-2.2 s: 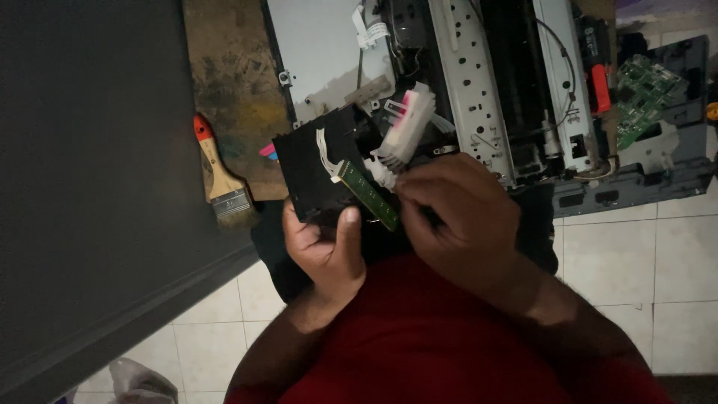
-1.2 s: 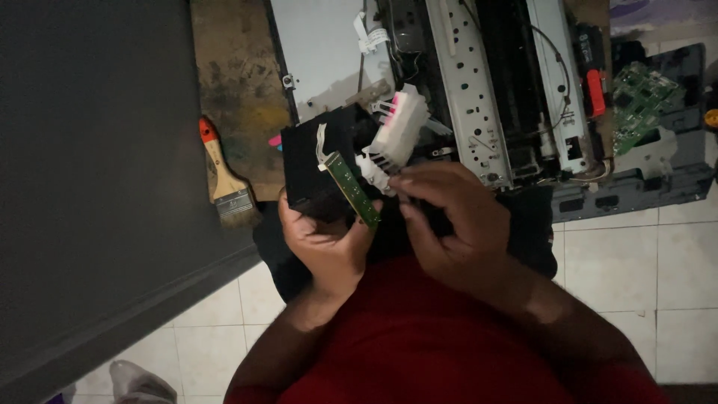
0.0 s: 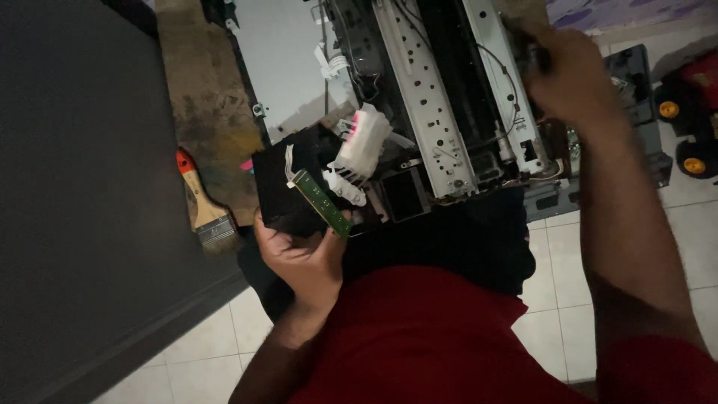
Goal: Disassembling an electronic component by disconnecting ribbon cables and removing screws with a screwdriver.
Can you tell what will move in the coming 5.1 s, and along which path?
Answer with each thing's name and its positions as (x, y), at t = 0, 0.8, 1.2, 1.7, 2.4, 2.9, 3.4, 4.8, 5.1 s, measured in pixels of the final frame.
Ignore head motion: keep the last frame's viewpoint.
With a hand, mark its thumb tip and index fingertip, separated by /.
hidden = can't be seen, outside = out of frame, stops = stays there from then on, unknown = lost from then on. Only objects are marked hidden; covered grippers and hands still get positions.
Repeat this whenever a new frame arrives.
black-handled screwdriver: (534, 54) (514, 215) (457, 210) (452, 211) (463, 206) (464, 203) (460, 188) (455, 177) (461, 180)
left hand: (339, 211)/(285, 191) (346, 213)/(270, 190) (351, 215)/(274, 189) (353, 217)/(275, 189) (355, 221)/(275, 193) (355, 224)/(280, 194) (355, 222)/(280, 193) (353, 219)/(283, 190) (354, 220)/(287, 191)
right hand: (530, 66)/(520, 21) (529, 233)/(482, 193) (497, 238)/(435, 215) (493, 240)/(429, 219) (501, 219)/(467, 203) (506, 228)/(476, 177) (494, 216)/(454, 143) (493, 198)/(461, 147) (495, 215)/(468, 137)

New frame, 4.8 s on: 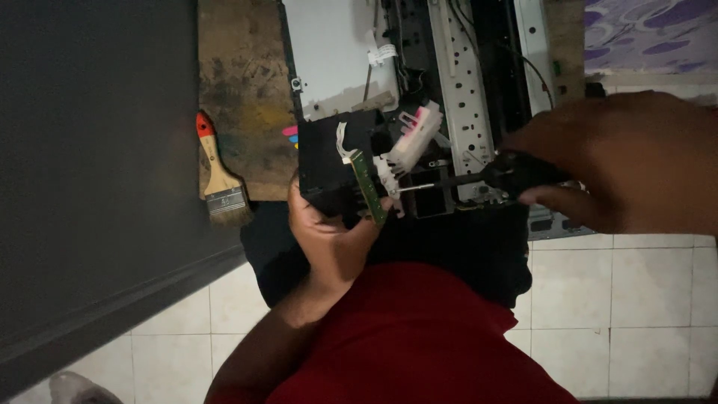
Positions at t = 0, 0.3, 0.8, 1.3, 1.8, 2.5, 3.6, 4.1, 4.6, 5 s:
left hand: (386, 201)/(319, 161) (388, 203)/(324, 162) (385, 202)/(323, 164) (375, 204)/(321, 169) (378, 205)/(323, 168) (367, 201)/(323, 165) stops
right hand: (530, 200)/(504, 147) (526, 218)/(512, 138) (526, 213)/(510, 141) (522, 210)/(509, 141) (523, 214)/(514, 157) (528, 210)/(511, 146) (520, 211)/(497, 144) (518, 189)/(509, 157) (530, 202)/(515, 160) (535, 209)/(512, 147)

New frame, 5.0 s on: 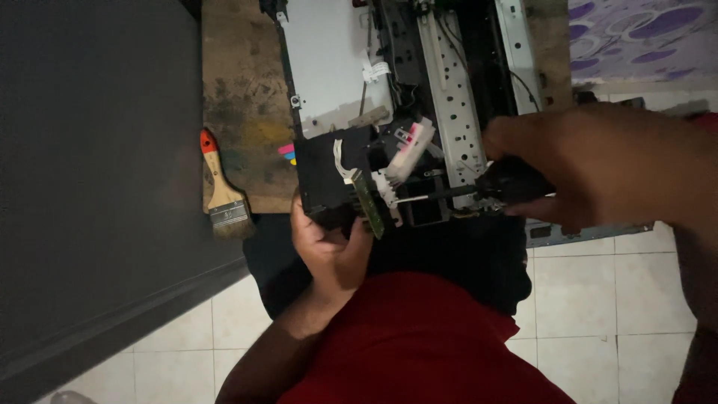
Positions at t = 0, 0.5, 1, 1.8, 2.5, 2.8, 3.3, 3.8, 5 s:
black ink cartridge holder assembly: (340, 177) (341, 176) (338, 175) (341, 177) (351, 185) (354, 186) (353, 184) (348, 180) (384, 209)
black-handled screwdriver: (491, 185) (489, 182) (492, 182) (492, 189) (493, 210) (492, 213) (654, 140) (577, 107) (559, 110)
left hand: (363, 209)/(322, 178) (361, 212)/(322, 179) (361, 211)/(327, 182) (359, 212)/(329, 184) (366, 221)/(335, 187) (370, 222)/(340, 188) (371, 221)/(342, 196) (357, 222)/(331, 195) (385, 264)/(380, 248)
right hand: (521, 216)/(497, 158) (510, 226)/(475, 149) (501, 207)/(522, 193) (506, 217)/(460, 173) (513, 220)/(462, 212) (514, 226)/(466, 215) (661, 155)/(622, 116) (565, 116)/(577, 87) (398, 257)/(417, 190)

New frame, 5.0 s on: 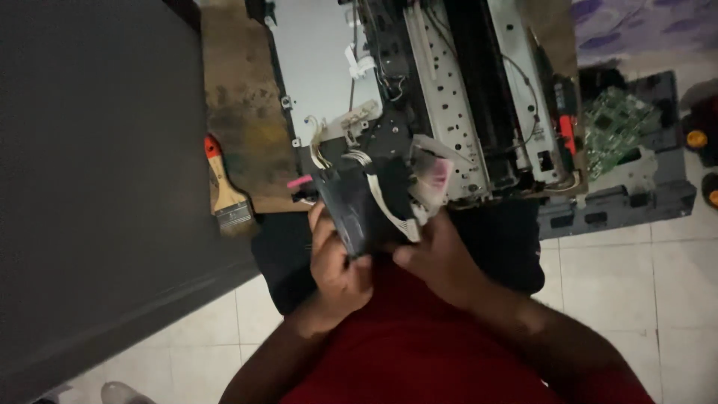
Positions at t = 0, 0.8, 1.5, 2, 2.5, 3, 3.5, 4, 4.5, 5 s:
black ink cartridge holder assembly: (370, 204) (402, 235) (429, 248) (422, 200) (383, 185) (329, 167) (321, 193) (318, 169) (309, 158) (311, 155)
left hand: (364, 260)/(365, 244) (267, 302)/(293, 279) (296, 170)/(307, 160) (271, 175)/(263, 129) (376, 217)/(345, 164) (326, 201)/(321, 164) (323, 231)/(305, 186) (307, 192)/(304, 152) (286, 162)/(281, 133) (282, 159)/(279, 132)
right hand: (389, 252)/(409, 183) (443, 271)/(449, 212) (491, 276)/(487, 231) (461, 208)/(422, 168) (405, 232)/(411, 191) (423, 254)/(435, 187) (410, 232)/(442, 150) (405, 195)/(377, 156) (383, 162)/(371, 98) (389, 140)/(358, 101)

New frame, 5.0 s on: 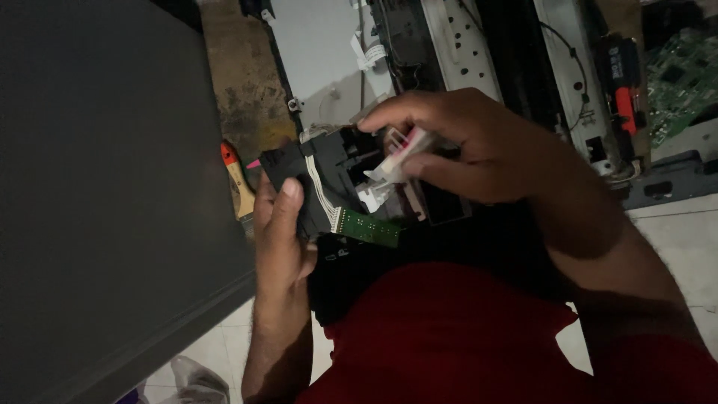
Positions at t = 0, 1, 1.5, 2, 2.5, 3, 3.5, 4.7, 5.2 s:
black ink cartridge holder assembly: (320, 180) (322, 170) (323, 170) (321, 171) (347, 194) (354, 244) (363, 238) (377, 215) (373, 217)
left hand: (291, 184)/(288, 147) (297, 173)/(301, 150) (295, 173)/(300, 147) (293, 173)/(296, 138) (324, 222)/(304, 169) (339, 284)/(314, 216) (364, 311)/(212, 263) (403, 256)/(369, 152) (405, 259)/(366, 161)
right hand: (402, 165)/(363, 123) (405, 151)/(367, 120) (406, 141)/(371, 139) (420, 158)/(379, 153) (442, 245)/(386, 141) (409, 287)/(371, 168) (409, 269)/(378, 189) (445, 260)/(467, 233) (407, 260)/(411, 249)

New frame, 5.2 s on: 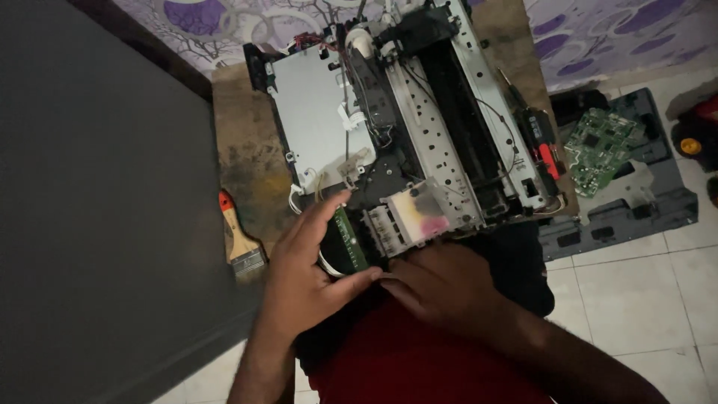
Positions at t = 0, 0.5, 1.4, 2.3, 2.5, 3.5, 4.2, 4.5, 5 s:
black ink cartridge holder assembly: (353, 238) (354, 237) (356, 233) (352, 227) (350, 227) (355, 229) (353, 228) (349, 225) (347, 221)
left hand: (380, 270)/(347, 191) (373, 264)/(341, 189) (360, 265)/(340, 190) (350, 259)/(332, 186) (351, 260)/(332, 188) (357, 261)/(337, 188) (355, 257)/(334, 188) (347, 255)/(327, 187) (343, 249)/(329, 183)
right hand: (383, 277)/(386, 266) (393, 302)/(409, 316) (396, 278)/(404, 253) (395, 248)/(389, 247) (398, 250)/(388, 245) (383, 246)/(389, 243) (382, 244)/(386, 244) (375, 244)/(383, 242) (377, 239)/(381, 240)

